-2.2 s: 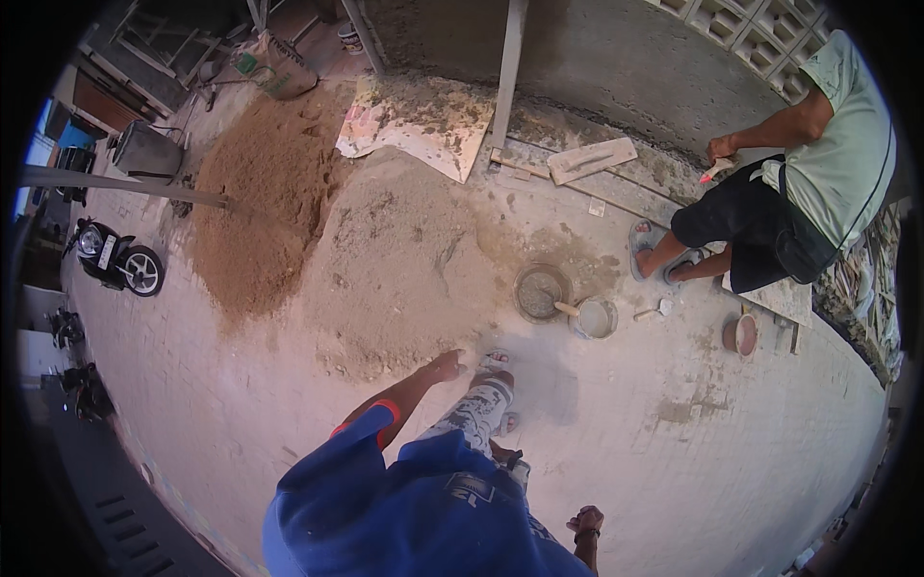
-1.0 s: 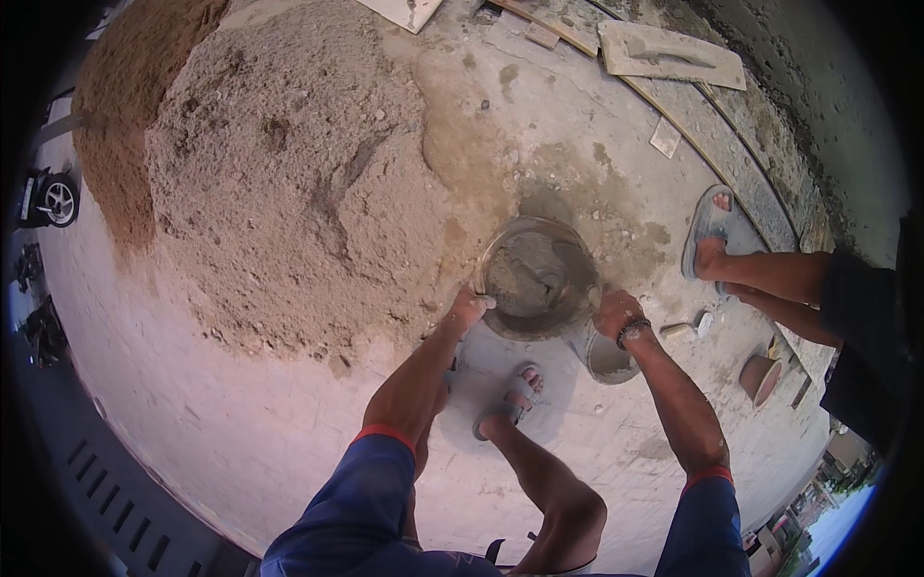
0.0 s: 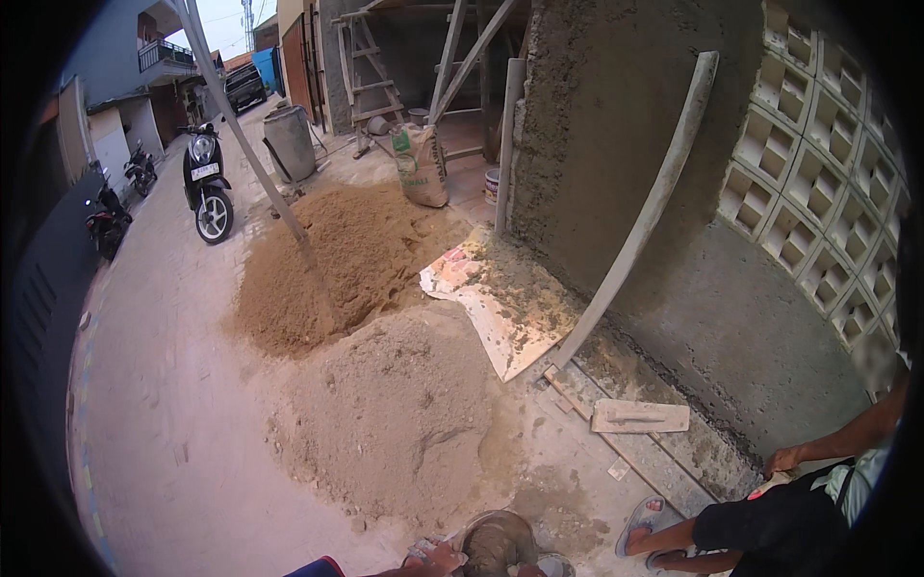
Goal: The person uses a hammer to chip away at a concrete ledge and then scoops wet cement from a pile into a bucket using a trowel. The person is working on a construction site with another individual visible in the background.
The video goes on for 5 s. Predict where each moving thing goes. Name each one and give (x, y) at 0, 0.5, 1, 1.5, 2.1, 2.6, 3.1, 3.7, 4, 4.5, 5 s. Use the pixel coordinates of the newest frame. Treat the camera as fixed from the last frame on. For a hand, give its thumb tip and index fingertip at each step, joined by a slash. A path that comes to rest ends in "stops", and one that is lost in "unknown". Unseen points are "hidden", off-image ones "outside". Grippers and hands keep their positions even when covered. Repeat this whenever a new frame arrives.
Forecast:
cement-coated mortar bucket: (500, 545) (458, 526) (407, 525) (302, 511) (217, 438) (176, 324) (261, 203) (417, 222) (447, 253) (447, 272) (445, 277)
wooden-handled steel trowel: (484, 535) (438, 547) (362, 559) (214, 494) (249, 425) outside (457, 379) (464, 255) (466, 213) (459, 219) (441, 239)
left hand: (460, 560)/(457, 553) (418, 557)/(416, 561) (361, 533)/(360, 517) (269, 525)/(271, 510) (202, 465)/(207, 444) (163, 357)/(169, 347) (234, 224)/(233, 221) (394, 240)/(396, 235) (426, 266)/(428, 260) (425, 282)/(428, 277) (419, 292)/(422, 287)
right hand: (529, 565)/(537, 555) (546, 525)/(552, 512) (437, 568)/(445, 559) (368, 548)/(368, 529) (353, 530)/(372, 517) outside (494, 498)/(502, 496) (476, 366)/(485, 371) (494, 292)/(505, 293) (492, 265)/(493, 265) (464, 298)/(468, 297)

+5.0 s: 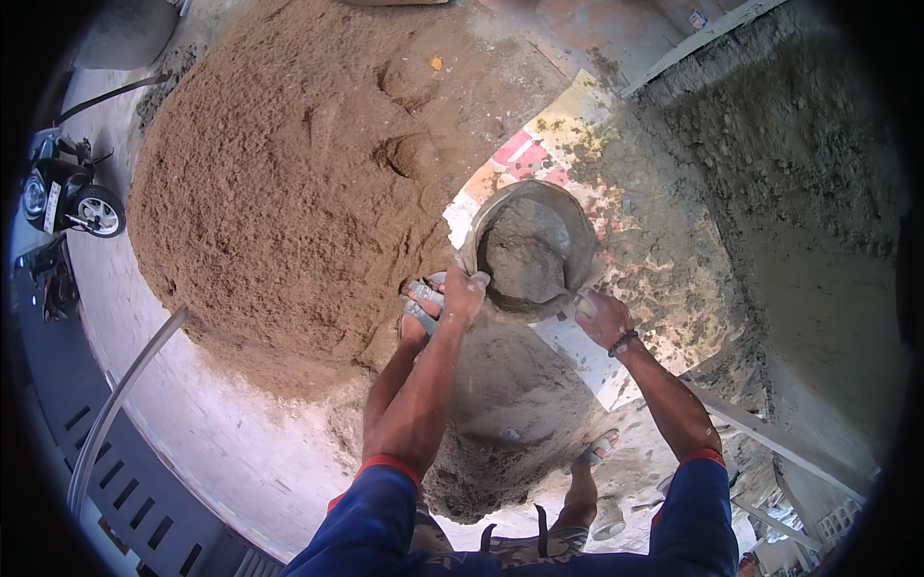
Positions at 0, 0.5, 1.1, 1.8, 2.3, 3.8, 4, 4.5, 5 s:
wooden-handled steel trowel: (553, 294) (599, 265) (740, 147) (565, 273) (605, 265) (577, 267) (602, 257) (810, 116) (674, 203)
left hand: (474, 280)/(477, 255) (471, 271)/(473, 248) (469, 274)/(470, 245) (508, 251)/(490, 230) (483, 246)/(470, 230) (506, 267)/(491, 235) (499, 261)/(486, 236) (508, 254)/(494, 226) (506, 259)/(491, 231)
right hand: (580, 311)/(584, 295) (627, 306)/(632, 283) (756, 190)/(762, 176) (591, 294)/(588, 275) (638, 303)/(641, 276) (599, 293)/(599, 272) (641, 293)/(644, 267) (821, 176)/(827, 166) (699, 242)/(707, 227)

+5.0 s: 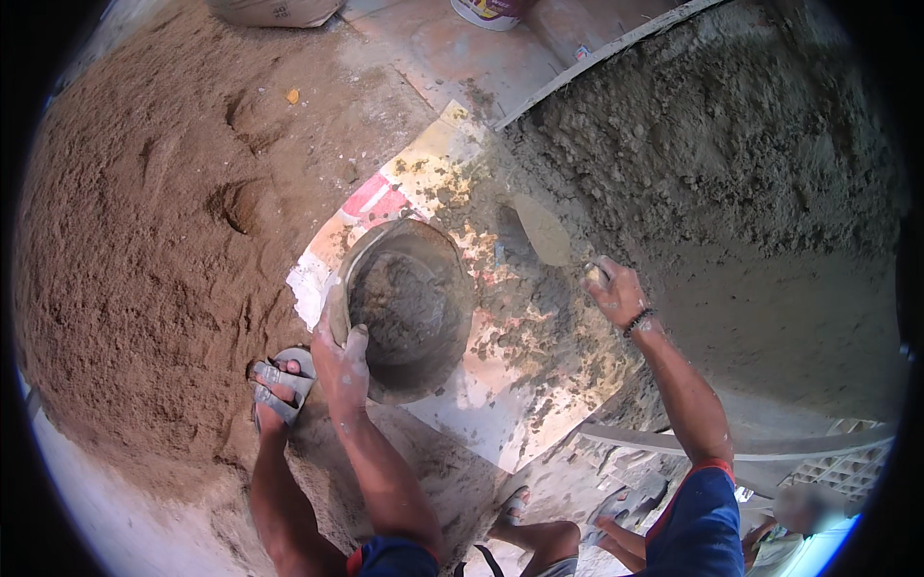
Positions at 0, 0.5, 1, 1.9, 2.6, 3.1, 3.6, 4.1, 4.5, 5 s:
wooden-handled steel trowel: (554, 242) (596, 188) (680, 177) (530, 308) (453, 319) (553, 264) (581, 245) (558, 176) (609, 159) (661, 233)
right hand: (589, 280)/(596, 263) (618, 229)/(626, 215) (697, 237)/(710, 218) (591, 331)/(585, 311) (494, 347)/(492, 322) (592, 272)/(591, 255) (610, 271)/(618, 255) (582, 210)/(591, 197) (632, 206)/(642, 192) (665, 271)/(659, 231)

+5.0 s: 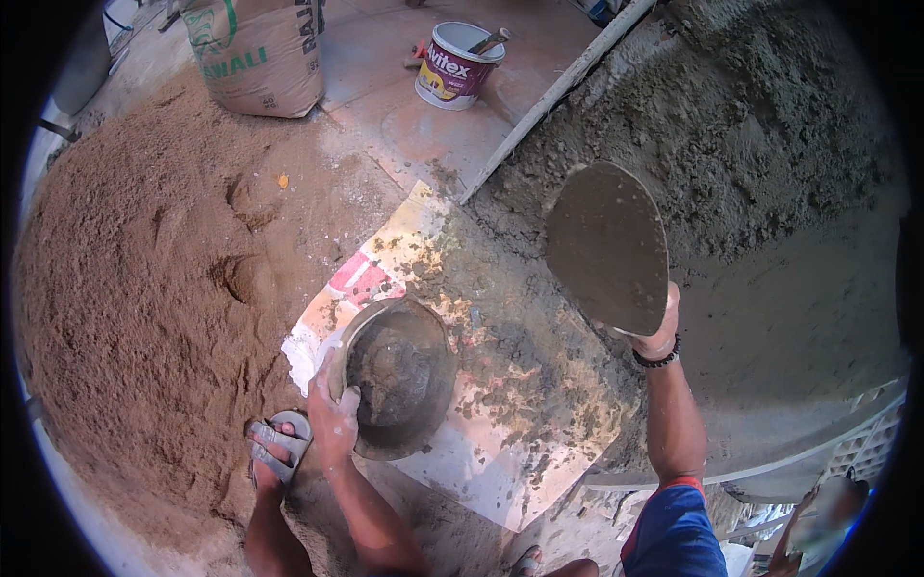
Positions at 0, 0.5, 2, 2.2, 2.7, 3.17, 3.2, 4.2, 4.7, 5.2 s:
cement-coated mortar bucket: (393, 376) (395, 376) (394, 365) (397, 363) (391, 369) (381, 364) (384, 365) (429, 368) (593, 457) (577, 437)
wooden-handled steel trowel: (609, 267) (531, 341) (722, 118) (570, 299) (416, 406) (429, 380) (436, 376) (639, 371) (584, 465) (566, 485)
left hand: (354, 393)/(335, 352) (359, 393)/(339, 352) (363, 374)/(336, 344) (366, 368)/(340, 341) (374, 375)/(352, 343) (329, 367)/(323, 356) (327, 366)/(321, 357) (376, 388)/(369, 354) (515, 528)/(502, 433) (465, 529)/(443, 432)
right hand: (616, 300)/(610, 267) (587, 364)/(580, 335) (743, 179)/(741, 165) (628, 350)/(627, 311) (459, 419)/(443, 399) (490, 419)/(481, 389) (502, 416)/(493, 385) (692, 404)/(687, 382) (630, 481)/(616, 455) (628, 520)/(615, 481)

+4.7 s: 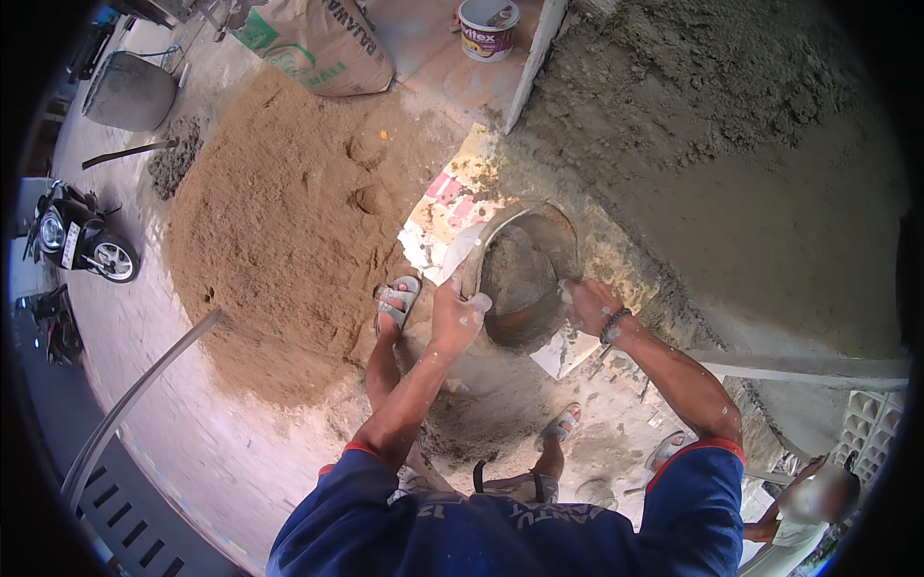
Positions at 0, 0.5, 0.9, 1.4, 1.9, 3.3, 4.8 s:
cement-coated mortar bucket: (523, 274) (510, 261) (457, 262) (449, 281) (518, 261) (466, 279) (469, 314)
wooden-handled steel trowel: (546, 293) (523, 295) (575, 199) (666, 73) (567, 259) (705, 34) (660, 66)
left hand: (480, 298)/(479, 256) (456, 290)/(454, 253) (419, 295)/(415, 271) (411, 315)/(406, 280) (469, 290)/(464, 244) (425, 312)/(420, 278) (424, 349)/(412, 308)
right hand: (574, 310)/(570, 293) (559, 328)/(558, 304) (623, 240)/(624, 206) (703, 126)/(705, 108) (600, 273)/(597, 265) (751, 87)/(747, 73) (722, 140)/(726, 91)

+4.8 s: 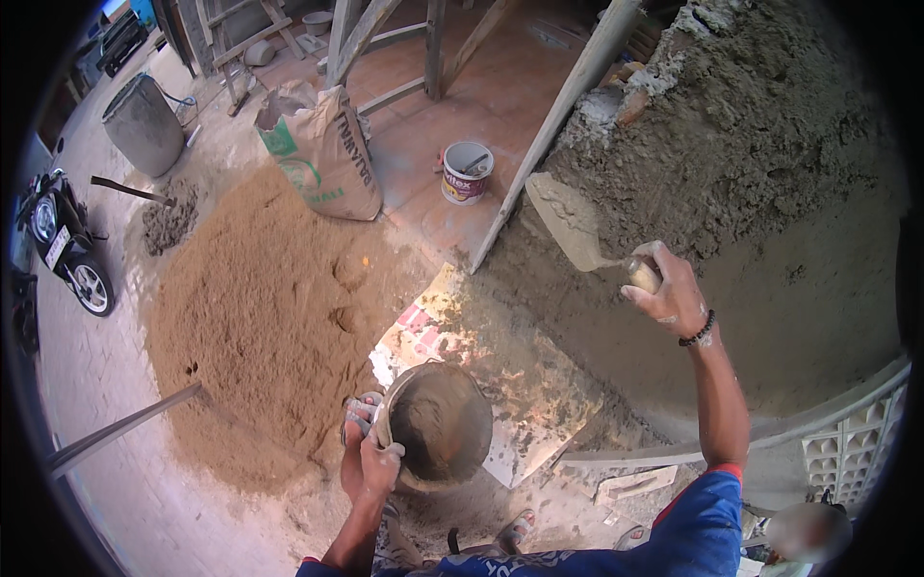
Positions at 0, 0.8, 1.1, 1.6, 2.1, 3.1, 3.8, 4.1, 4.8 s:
cement-coated mortar bucket: (435, 426) (439, 424) (470, 401) (469, 391) (434, 386) (452, 400) (449, 398) (453, 402) (452, 393)
wooden-handled steel trowel: (585, 242) (536, 367) (513, 394) (467, 401) (493, 341) (518, 272) (579, 252) (531, 290) (501, 380)
left hand: (398, 452)/(388, 419) (405, 447)/(399, 414) (432, 423)/(423, 385) (426, 424)/(419, 386) (405, 409)/(401, 385) (423, 418)/(421, 402) (426, 411)/(423, 391) stops
right hand: (625, 291)/(633, 254) (590, 385)/(587, 363) (545, 401)/(544, 393) (501, 425)/(496, 404) (519, 368)/(521, 347) (539, 296)/(544, 284) (599, 288)/(612, 268) (552, 328)/(564, 300) (529, 395)/(528, 375)

